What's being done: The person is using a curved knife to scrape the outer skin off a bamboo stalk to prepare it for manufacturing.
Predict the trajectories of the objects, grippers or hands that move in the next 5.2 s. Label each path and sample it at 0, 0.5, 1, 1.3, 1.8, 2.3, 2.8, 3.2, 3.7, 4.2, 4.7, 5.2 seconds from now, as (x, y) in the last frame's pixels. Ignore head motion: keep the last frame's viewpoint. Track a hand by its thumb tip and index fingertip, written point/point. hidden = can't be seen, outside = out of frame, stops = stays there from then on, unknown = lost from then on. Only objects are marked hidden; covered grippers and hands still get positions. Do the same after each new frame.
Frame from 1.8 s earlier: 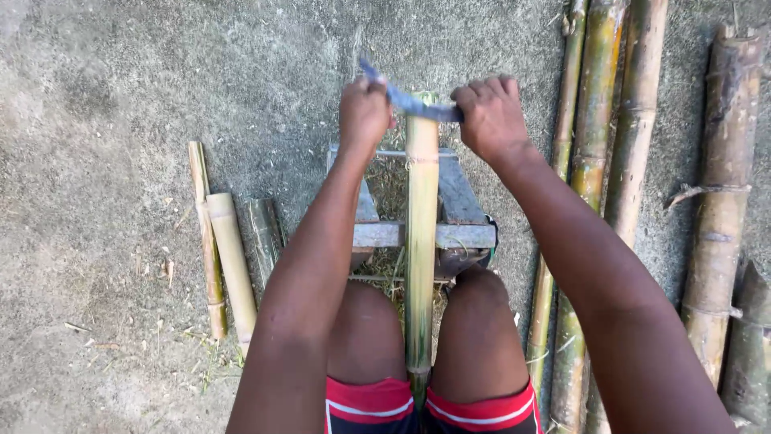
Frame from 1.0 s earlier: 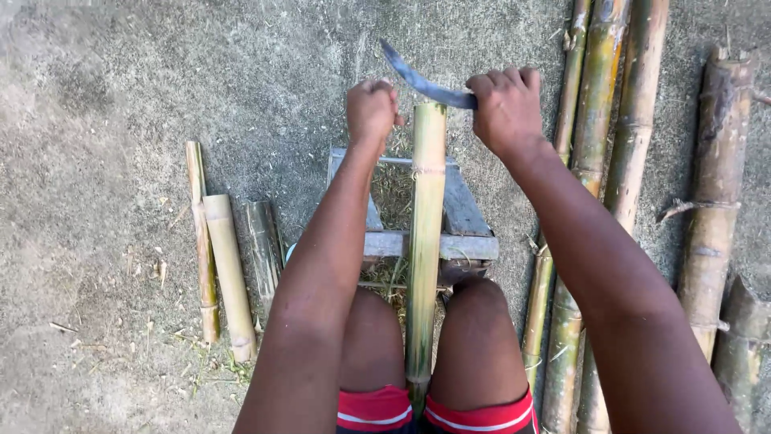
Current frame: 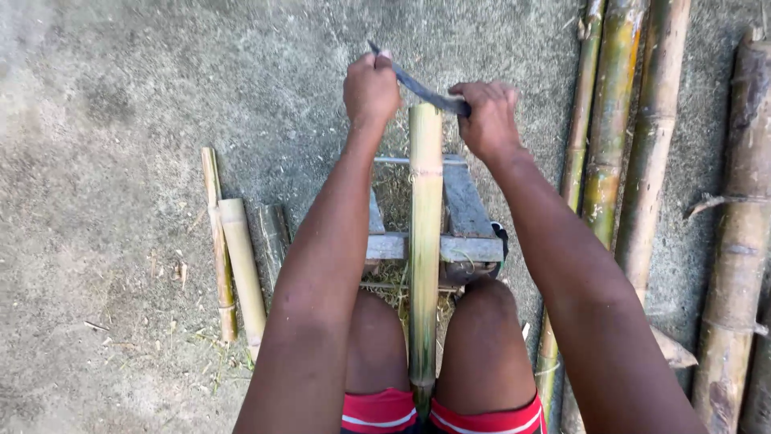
curved knife: (428, 95) (424, 98) (426, 107) (428, 87) (475, 91) (486, 111) (435, 161) (429, 113) (434, 125) (431, 140) (427, 123) (431, 95)
left hand: (383, 51)/(386, 72) (386, 54)/(388, 75) (398, 63)/(396, 82) (395, 54)/(392, 68) (460, 211)/(410, 175) (439, 210)/(414, 187) (394, 130)/(403, 143) (388, 86)/(400, 103) (401, 87)/(407, 110) (403, 105)/(405, 130) (388, 96)/(400, 106) (401, 59)/(407, 83)
right hand: (460, 105)/(451, 92) (458, 111)/(447, 95) (450, 125)/(443, 104) (454, 102)/(447, 79) (481, 144)/(489, 119) (512, 154)/(520, 146) (486, 161)/(481, 158) (482, 106)/(478, 112) (480, 135)/(474, 134) (473, 153)/(470, 147) (483, 130)/(474, 127) (476, 116)/(470, 111)

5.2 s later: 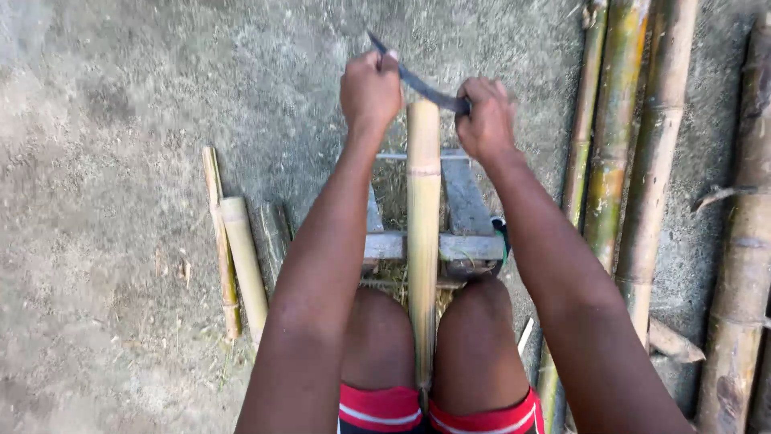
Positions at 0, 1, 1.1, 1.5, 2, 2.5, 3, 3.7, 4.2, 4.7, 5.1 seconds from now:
curved knife: (423, 89) (421, 127) (421, 132) (425, 133) (465, 103) (514, 120) (467, 136) (438, 118) (435, 110) (432, 139) (436, 130)
partly scraped bamboo stalk: (423, 256) (423, 256) (423, 256) (423, 256) (423, 256) (419, 268) (431, 258) (437, 270) stops
left hand: (391, 54)/(397, 78) (392, 91)/(392, 115) (396, 97)/(397, 118) (403, 96)/(396, 119) (432, 194)/(391, 168) (433, 218)/(414, 203) (438, 219)/(421, 201) (397, 93)/(405, 111) (395, 79)/(402, 99) (395, 111)/(402, 128) (401, 105)/(407, 119)
right hand: (469, 110)/(462, 106) (461, 145)/(454, 146) (457, 154)/(449, 152) (452, 153)/(449, 146) (469, 143)/(475, 140) (506, 169)/(516, 168) (509, 165)/(506, 153) (497, 122)/(487, 113) (492, 112)/(483, 112) (489, 140)/(482, 142) (492, 139)/(484, 136)

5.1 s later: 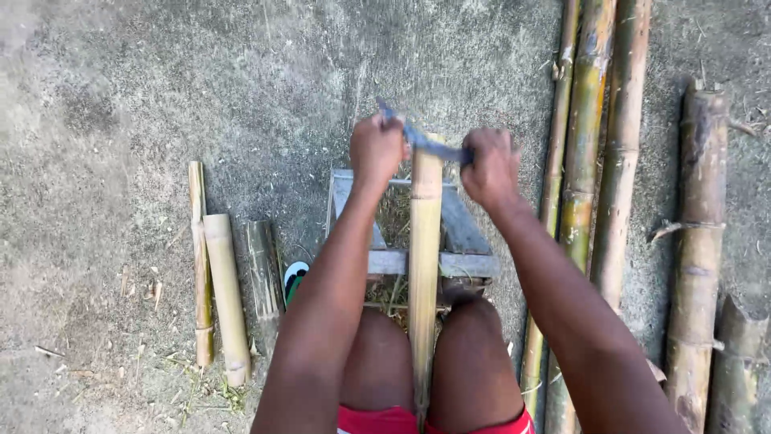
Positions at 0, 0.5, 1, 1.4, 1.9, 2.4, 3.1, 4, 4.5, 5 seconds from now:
curved knife: (428, 145) (424, 157) (427, 160) (431, 162) (431, 157) (432, 142) (433, 134) (423, 104) (422, 116) (413, 148)
left hand: (398, 120)/(403, 133) (389, 130)/(394, 147) (389, 140)/(397, 150) (395, 138)/(403, 152) (393, 137)/(402, 150) (392, 125)/(404, 138) (393, 118)/(400, 133) (393, 76)/(392, 95) (400, 87)/(399, 106) (387, 120)/(386, 138)
right hand: (475, 155)/(468, 153) (471, 160)/(466, 155) (474, 144)/(474, 148) (482, 157)/(476, 151) (480, 146)/(477, 142) (479, 131)/(478, 128) (481, 123)/(480, 130) (465, 123)/(457, 115) (459, 138)/(455, 130) (456, 161)/(448, 152)

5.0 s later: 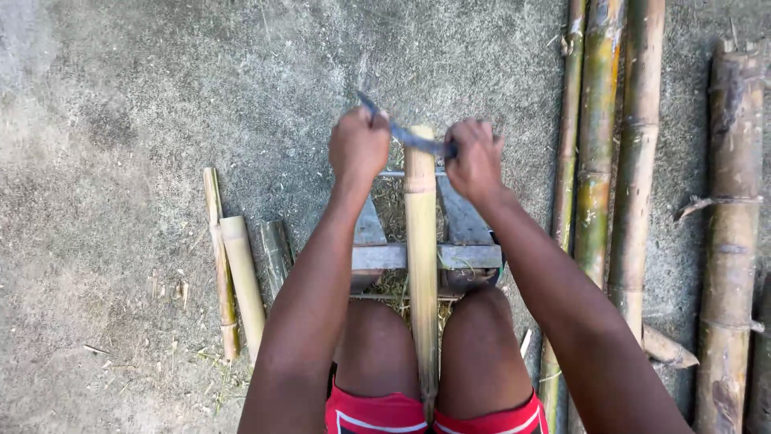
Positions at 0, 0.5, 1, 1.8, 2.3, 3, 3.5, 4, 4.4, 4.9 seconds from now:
curved knife: (412, 141) (414, 147) (415, 117) (425, 103) (430, 102) (483, 151) (449, 174) (434, 153) (429, 113) (427, 122)
left hand: (383, 115)/(384, 133) (379, 134)/(382, 151) (386, 82)/(389, 103) (406, 63)/(399, 84) (407, 70)/(401, 94) (432, 259)/(401, 218) (436, 254)/(407, 223) (386, 125)/(394, 140) (380, 105)/(391, 114) (386, 98)/(394, 118)
right hand: (458, 152)/(450, 144) (461, 170)/(451, 160) (455, 137)/(447, 132) (452, 131)/(450, 126) (454, 134)/(456, 131) (487, 196)/(494, 191) (495, 197)/(493, 182) (486, 150)/(481, 145) (483, 119)/(477, 114) (480, 118)/(475, 112)

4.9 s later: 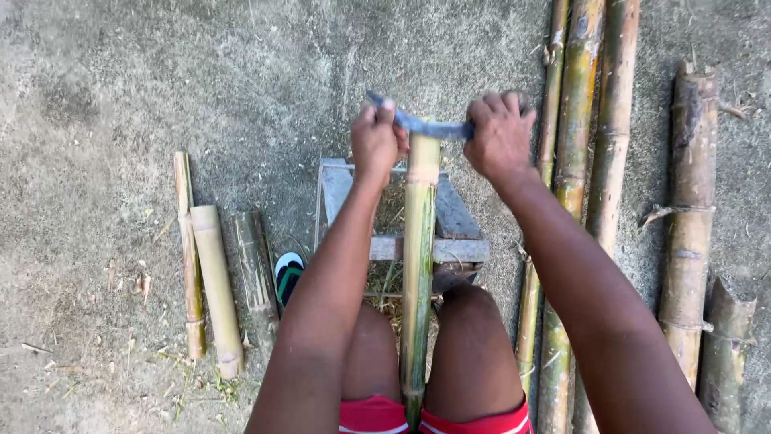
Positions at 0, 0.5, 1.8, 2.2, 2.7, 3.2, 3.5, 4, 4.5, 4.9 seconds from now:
curved knife: (428, 128) (427, 117) (429, 100) (431, 100) (429, 122) (430, 106) (464, 129) (490, 132) (453, 172) (446, 139)
partly scraped bamboo stalk: (417, 272) (417, 272) (417, 272) (417, 272) (417, 272) (417, 272) (417, 272) (428, 290) (450, 278) (450, 278)
left hand: (389, 104)/(396, 123) (389, 89)/(397, 109) (408, 63)/(406, 87) (415, 66)/(410, 91) (410, 85)/(409, 104) (404, 78)/(411, 92) (437, 188)/(407, 180) (453, 266)/(411, 216) (421, 181)/(412, 192) (413, 109)/(421, 129)
right hand: (479, 126)/(474, 120) (473, 133)/(467, 125) (467, 132)/(463, 123) (460, 131)/(457, 130) (457, 147)/(456, 141) (463, 136)/(461, 124) (488, 161)/(484, 152) (501, 172)/(504, 171) (504, 181)/(497, 170) (496, 146)/(491, 136)

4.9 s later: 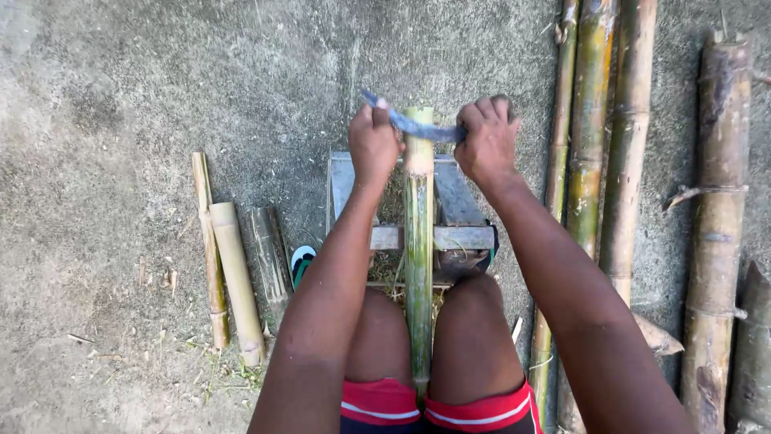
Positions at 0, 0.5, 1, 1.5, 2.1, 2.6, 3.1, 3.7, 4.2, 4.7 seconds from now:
curved knife: (418, 130) (413, 119) (411, 116) (410, 113) (411, 121) (420, 108) (427, 143) (430, 207) (426, 319) (427, 255)
left hand: (383, 103)/(393, 122) (379, 87)/(388, 106) (373, 95)/(385, 108) (370, 96)/(384, 111) (375, 92)/(384, 106) (376, 88)/(376, 107) (404, 142)/(399, 134) (403, 211)/(400, 211) (395, 321)/(392, 322) (400, 263)/(398, 260)
right hand: (468, 135)/(462, 127) (461, 125)/(455, 122) (462, 112)/(456, 111) (460, 110)/(456, 110) (454, 119)/(449, 114) (450, 131)/(456, 120) (453, 152)/(457, 166) (454, 217)/(466, 222) (446, 321)/(457, 318) (455, 262)/(462, 255)

